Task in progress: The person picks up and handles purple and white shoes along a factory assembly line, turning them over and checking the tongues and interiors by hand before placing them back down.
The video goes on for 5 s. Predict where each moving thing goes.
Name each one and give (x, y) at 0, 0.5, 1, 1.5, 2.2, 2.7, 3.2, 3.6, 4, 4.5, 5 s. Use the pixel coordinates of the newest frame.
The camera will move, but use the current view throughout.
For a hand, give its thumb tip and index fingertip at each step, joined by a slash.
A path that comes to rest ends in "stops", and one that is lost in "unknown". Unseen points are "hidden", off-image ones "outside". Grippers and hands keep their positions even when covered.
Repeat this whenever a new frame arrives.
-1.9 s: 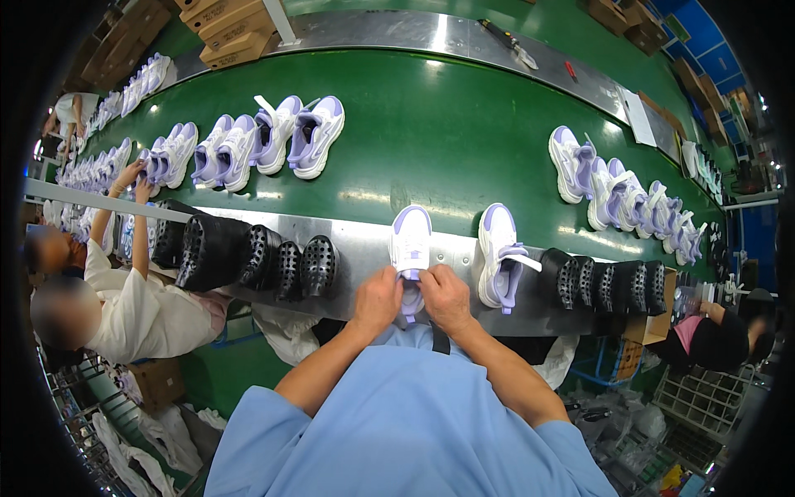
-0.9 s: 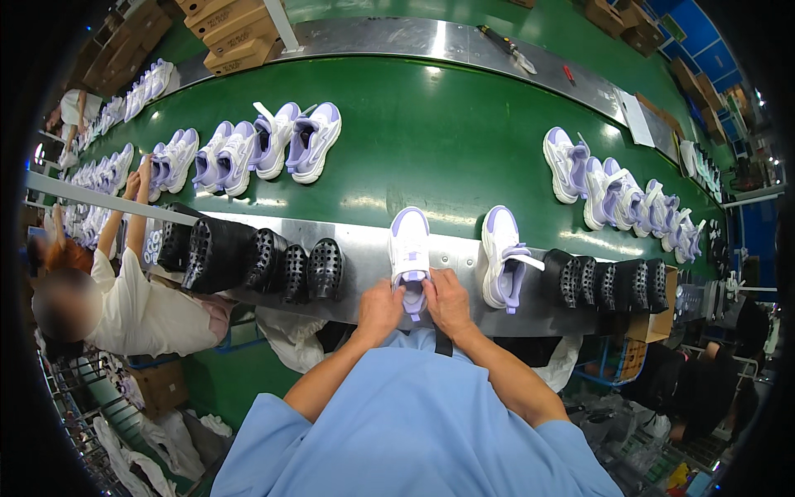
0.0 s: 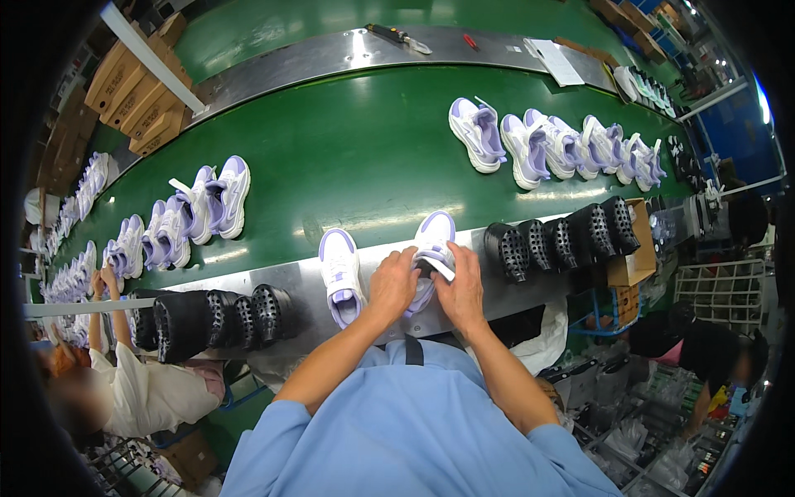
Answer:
left hand: (421, 270)/(415, 253) (418, 272)/(413, 261) (415, 277)/(407, 265) (430, 293)/(441, 279) (428, 294)/(430, 286) (415, 296)/(419, 287) (415, 297)/(410, 292) (423, 284)/(410, 288) (413, 279)/(404, 284) (411, 277)/(403, 283) (407, 289)/(401, 279)
right hand: (439, 273)/(448, 254) (439, 263)/(436, 251) (432, 288)/(448, 278) (423, 286)/(433, 293) (429, 288)/(435, 291) (427, 287)/(434, 290) (426, 293)/(431, 296) (444, 263)/(442, 271) (430, 269)/(429, 277) (421, 276)/(420, 287) (429, 280)/(435, 272)

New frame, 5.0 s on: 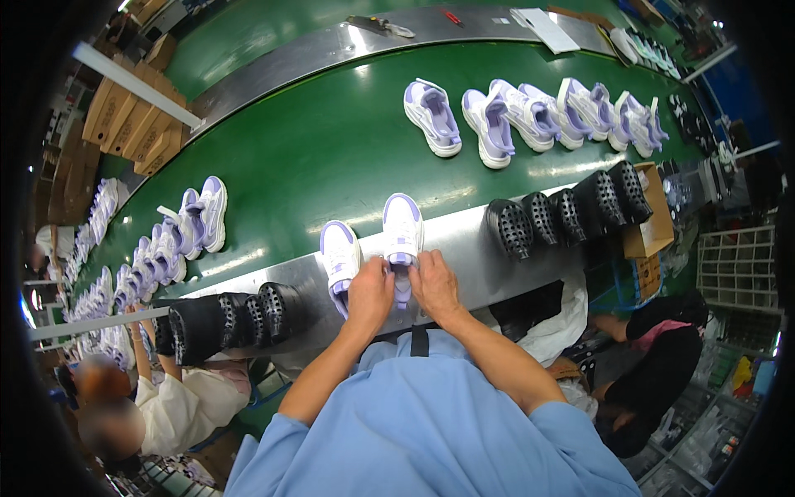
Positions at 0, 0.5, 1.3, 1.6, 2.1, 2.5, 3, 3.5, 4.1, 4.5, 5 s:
white and purple sneaker: (340, 263) (350, 263) (283, 214) (275, 218) stops
white and purple sneaker: (401, 242) (388, 253) (316, 196) (305, 199) stops
white and purple sneaker: (432, 118) (432, 118) (432, 118) (410, 116) (391, 196) (381, 245) (397, 256) (397, 256) (397, 256) (399, 255) (418, 245)
white and purple sneaker: (488, 128) (488, 128) (486, 115) (443, 109) (433, 188) (422, 241) (439, 248) (440, 252) (453, 238) (451, 243) (459, 234)
black perforated shoe insert: hidden hidden hidden hidden hidden (574, 212) (580, 217) (458, 276) (457, 250) (455, 254) hidden
left hand: (390, 279)/(382, 269) (382, 322)/(385, 296) (340, 252)/(334, 235) (384, 267)/(381, 255) (376, 267)/(370, 251) (418, 252)/(411, 241) (421, 230)/(405, 237) (441, 246)/(427, 245) (451, 265)/(436, 222) (404, 293)/(380, 271) (353, 311)/(345, 302)
right hand: (413, 268)/(419, 259) (401, 273)/(406, 266) (506, 141)/(506, 138) (459, 158)/(447, 132) (422, 235)/(429, 226) (427, 304)/(430, 279) (577, 239)/(596, 238) (463, 295)/(483, 296) (458, 263)/(471, 253) (460, 260)/(470, 245) (472, 278)/(488, 271)

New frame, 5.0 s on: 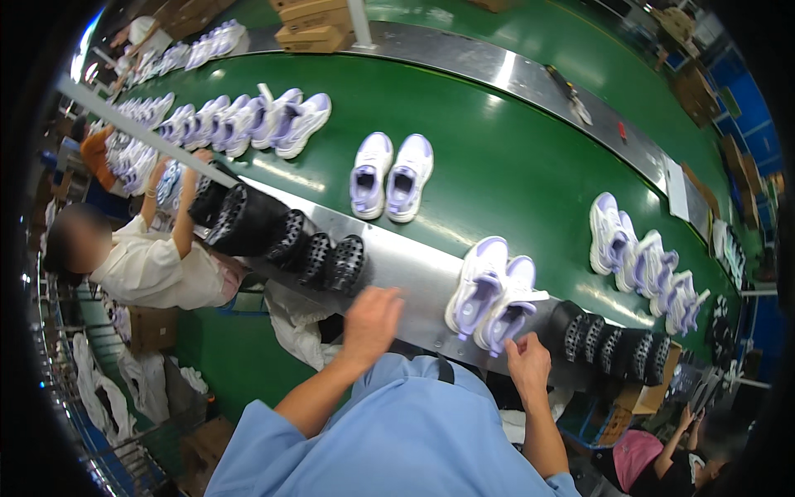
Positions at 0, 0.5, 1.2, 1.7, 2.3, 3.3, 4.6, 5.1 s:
white and purple sneaker: (477, 286) (479, 286) (485, 280) (483, 284) (477, 279) (473, 276) (470, 272) (465, 226)
white and purple sneaker: (509, 304) (509, 304) (509, 304) (509, 304) (509, 304) (509, 304) (516, 295) (498, 243)
black perforated shoe insert: hidden hidden hidden (517, 314) hidden hidden (523, 309) (500, 234)
black perforated shoe insert: (287, 236) (293, 233) (451, 323) (483, 310) (481, 293) (465, 287) (466, 284) (464, 229)
left hand: (395, 305)/(394, 292) (285, 265)/(265, 251) (471, 299)/(471, 289) (483, 282)/(482, 275) (479, 284)/(483, 276) (452, 300)/(452, 268) (454, 319)/(458, 299) (470, 278)/(469, 266)
right hand: (503, 342)/(517, 344) (465, 335)/(474, 338) (457, 345)/(483, 338) (486, 333)/(501, 338) (476, 303)/(482, 300) (469, 302)/(493, 287) (514, 318)/(532, 313) (579, 292)/(590, 286)

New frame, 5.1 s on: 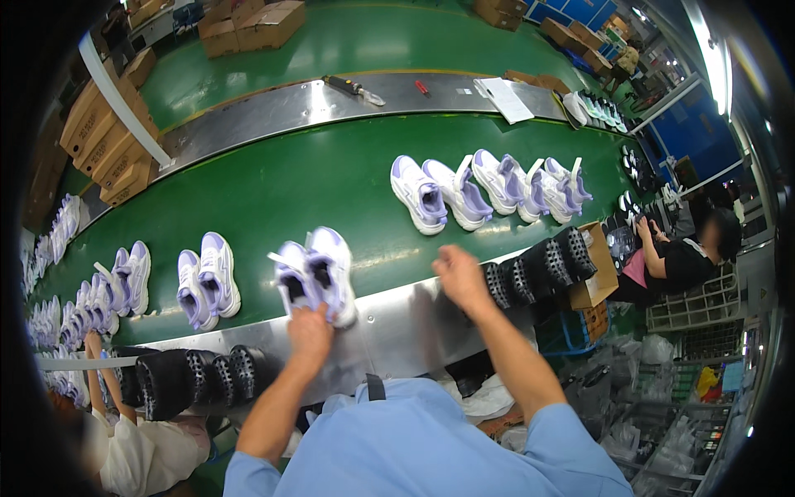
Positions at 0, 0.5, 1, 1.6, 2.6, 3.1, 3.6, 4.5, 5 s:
white and purple sneaker: (296, 281) (253, 258) stops
white and purple sneaker: (332, 276) (291, 245) stops
white and purple sneaker: (419, 194) (409, 199) (342, 309) stops
white and purple sneaker: (457, 194) (442, 197) (380, 299) (398, 336) (405, 318) (418, 308) (416, 304) stops
black perforated shoe insert: (322, 270) (286, 241) (286, 241) (286, 241) (286, 241) (286, 241) (286, 241) hidden hidden
black perforated shoe insert: (292, 286) (246, 257) (246, 257) (246, 257) (246, 257) (246, 257) (246, 257) hidden hidden
black perforated shoe insert: hidden hidden hidden hidden (475, 327) (422, 326) (416, 319) hidden hidden
left hand: (330, 320)/(322, 311) (333, 346)/(327, 338) (360, 339)/(352, 309) (385, 293)/(376, 306) (395, 306)/(381, 311) (422, 316)/(421, 290) (410, 326)/(394, 298) (410, 327)/(417, 315) (404, 334)/(402, 328)
right hand: (434, 265)/(442, 251) (428, 211)/(434, 207) (375, 330)/(383, 318) (409, 326)/(417, 328) (483, 347)/(497, 346) (423, 336)/(435, 326) (421, 323)/(434, 310) (421, 324)/(428, 326) (408, 330)/(415, 331)

